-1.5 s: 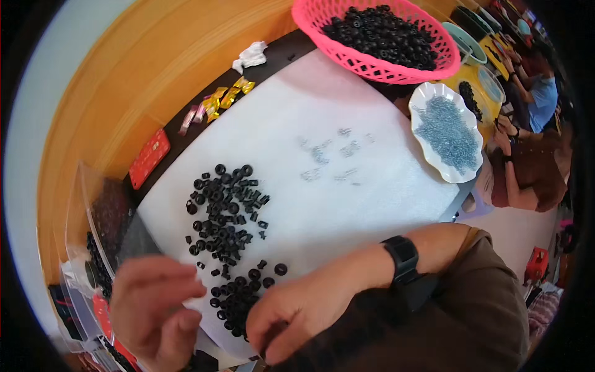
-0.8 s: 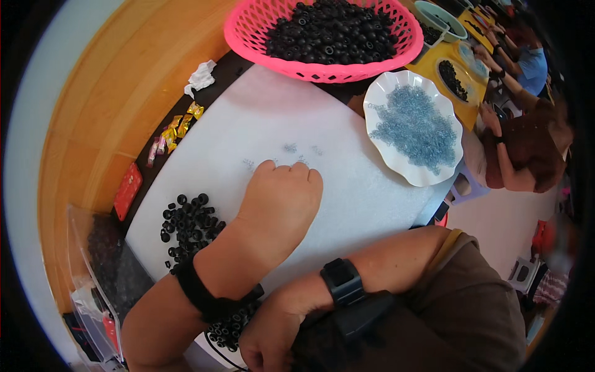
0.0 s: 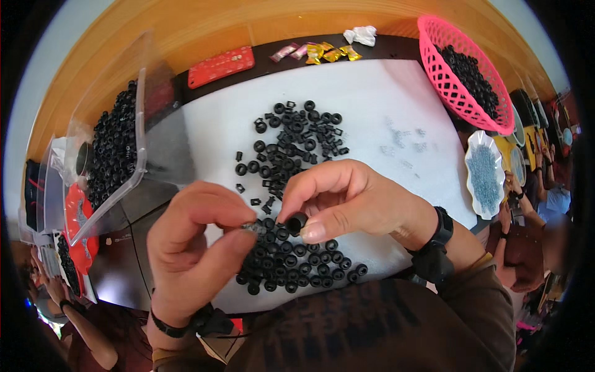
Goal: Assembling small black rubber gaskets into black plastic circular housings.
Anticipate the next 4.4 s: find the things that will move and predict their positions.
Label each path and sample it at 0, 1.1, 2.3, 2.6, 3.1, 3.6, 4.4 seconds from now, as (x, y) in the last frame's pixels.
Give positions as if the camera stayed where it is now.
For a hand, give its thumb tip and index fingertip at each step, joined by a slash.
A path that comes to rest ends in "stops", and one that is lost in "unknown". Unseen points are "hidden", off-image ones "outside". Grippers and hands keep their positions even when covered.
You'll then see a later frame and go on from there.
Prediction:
black round plastic housing: (295, 224) (285, 220) (292, 190) (290, 183) (289, 187) (289, 190) (290, 194)
small metal spring: (251, 227) hidden (288, 193) (287, 184) (286, 187) hidden hidden
small black plunger insert: (239, 155) (239, 155) (258, 180) (273, 187) (273, 189) (278, 192) (283, 196)
left hand: (248, 238)/(240, 218) (277, 239)/(277, 213) (242, 171)/(246, 165) (264, 195)/(268, 167) (268, 194)/(269, 171) (273, 198)/(275, 171) (283, 208)/(278, 167)
right hand: (307, 235)/(284, 216) (290, 229)/(278, 220) (301, 198)/(280, 186) (303, 184)/(282, 178) (299, 191)/(281, 180) (296, 200)/(279, 184) (299, 203)/(285, 195)

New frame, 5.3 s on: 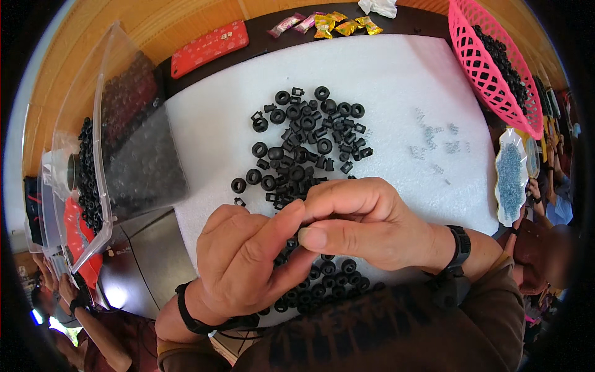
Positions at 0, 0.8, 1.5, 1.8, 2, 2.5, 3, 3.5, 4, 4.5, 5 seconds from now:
black round plastic housing: (303, 229) (295, 246) (300, 251) (297, 252) (304, 253) (457, 168) (529, 102) (550, 71) hidden hidden hidden
black round plastic housing: (259, 150) (259, 150) (259, 150) (259, 150) (259, 150) (259, 150) (259, 150) (259, 150) (259, 150) (259, 150) (274, 145)
left hand: (300, 241)/(297, 199) (302, 251)/(263, 230) (310, 257)/(268, 241) (307, 256)/(267, 251) (309, 256)/(271, 258) (291, 254)/(279, 262) (297, 270)/(282, 265) (237, 128)/(238, 122) (234, 133)/(240, 126) (244, 152)/(246, 144) (264, 156)/(266, 137)
right hand: (314, 234)/(291, 231) (301, 251)/(292, 257) (310, 249)/(293, 260) (310, 247)/(295, 260) (309, 254)/(297, 267) (308, 262)/(299, 272) (311, 268)/(295, 272) (551, 71)/(545, 57) (413, 117)/(373, 124) (354, 238)/(351, 230) (366, 215)/(359, 211)

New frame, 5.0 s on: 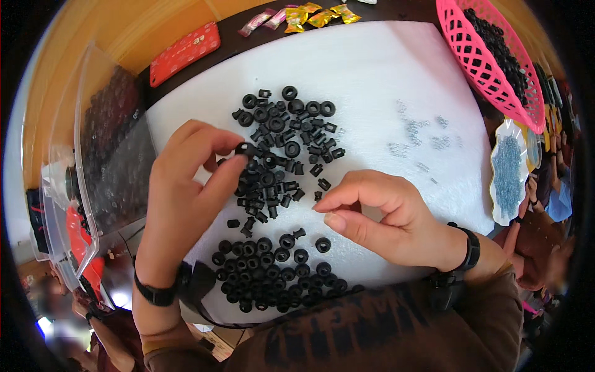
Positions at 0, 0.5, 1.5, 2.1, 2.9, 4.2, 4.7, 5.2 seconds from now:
black round plastic housing: (244, 150) (324, 232) hidden (335, 335) (334, 326) (287, 279) (309, 236) (303, 233)
small black plunger insert: (217, 206) (217, 206) (217, 206) (217, 206) (217, 206) (217, 206) (216, 204) (231, 225)
left hand: (234, 162)/(234, 143) (304, 244)/(311, 221) (407, 176)/(419, 168) (355, 164)/(356, 158) (373, 157)/(377, 150) (283, 295)/(284, 282) (212, 210)/(210, 199) (226, 231)/(226, 215)
right hand: (336, 221)/(329, 216) (358, 254)/(327, 231) (358, 338)/(336, 329) (342, 341)/(342, 327) (346, 335)/(347, 321) (291, 298)/(282, 283) (308, 250)/(299, 230) (311, 250)/(291, 227)

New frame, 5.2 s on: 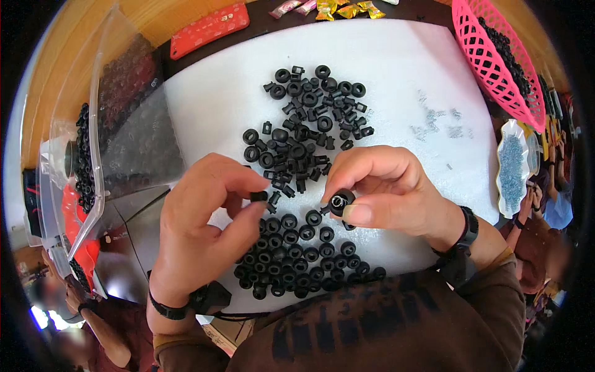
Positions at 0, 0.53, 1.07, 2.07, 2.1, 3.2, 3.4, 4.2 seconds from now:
black round plastic housing: (342, 202) (345, 199) (346, 205) (347, 187) (348, 186) (337, 197) (337, 198) (333, 205)
small metal spring: (337, 202) (342, 198) (343, 203) (345, 184) (346, 183) hidden hidden hidden
small black plunger insert: (259, 196) (323, 192) (332, 197) (323, 181) (326, 184) (327, 193) (328, 193) hidden
left hand: (250, 205)/(256, 185) (306, 205)/(328, 174) (307, 208)/(344, 162) (303, 189)/(328, 145) (302, 189)/(327, 145) (312, 204)/(325, 171) (312, 203)/(327, 174) (310, 210)/(327, 179)
right hand: (350, 220)/(332, 194) (354, 211)/(334, 190) (355, 219)/(339, 198) (359, 192)/(329, 167) (359, 193)/(329, 168) (340, 215)/(334, 198) (340, 217)/(340, 194) (346, 216)/(332, 209)

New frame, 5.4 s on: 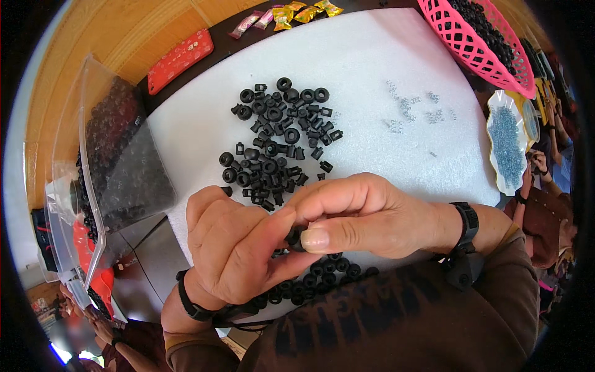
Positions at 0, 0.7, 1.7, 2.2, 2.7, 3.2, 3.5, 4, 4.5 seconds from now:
black round plastic housing: (297, 238) (299, 248) (299, 236) (296, 235) (298, 237) (301, 239) (301, 246) (298, 246) (307, 249)
left hand: (307, 238)/(289, 208) (314, 244)/(296, 216) (299, 237)/(292, 209) (306, 233)/(292, 202) (306, 242)/(271, 235) (308, 242)/(270, 237) (312, 241)/(272, 237) (320, 246)/(266, 245) (318, 245)/(277, 240)
right hand: (315, 234)/(276, 236) (312, 245)/(278, 249) (310, 230)/(291, 241) (306, 224)/(286, 237) (302, 244)/(297, 249) (304, 250)/(300, 252) (308, 257)/(302, 259) (309, 240)/(311, 247) (309, 240)/(305, 259)

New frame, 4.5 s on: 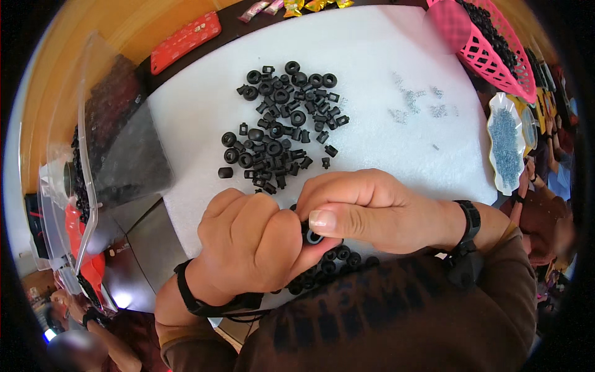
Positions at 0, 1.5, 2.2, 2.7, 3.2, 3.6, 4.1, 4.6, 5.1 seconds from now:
black round plastic housing: (312, 232) (308, 223) (309, 231) (311, 222) (305, 226) (309, 220) (308, 216) (309, 221) (300, 217)
small black plunger insert: hidden (295, 213) (297, 230) hidden hidden hidden (297, 213) (291, 212) (284, 212)
left hand: (321, 230)/(280, 222) (329, 238)/(282, 197) (328, 244)/(280, 196) (325, 230)/(288, 190) (329, 222)/(287, 196) (328, 222)/(291, 191) (312, 212)/(294, 167) (302, 215)/(288, 181) (312, 221)/(297, 181)
right hand: (318, 221)/(310, 243) (330, 211)/(291, 225) (324, 226)/(298, 234) (320, 213)/(309, 229) (324, 214)/(304, 232) (325, 209)/(302, 224) (328, 192)/(298, 219) (329, 195)/(300, 227) (344, 194)/(289, 226)

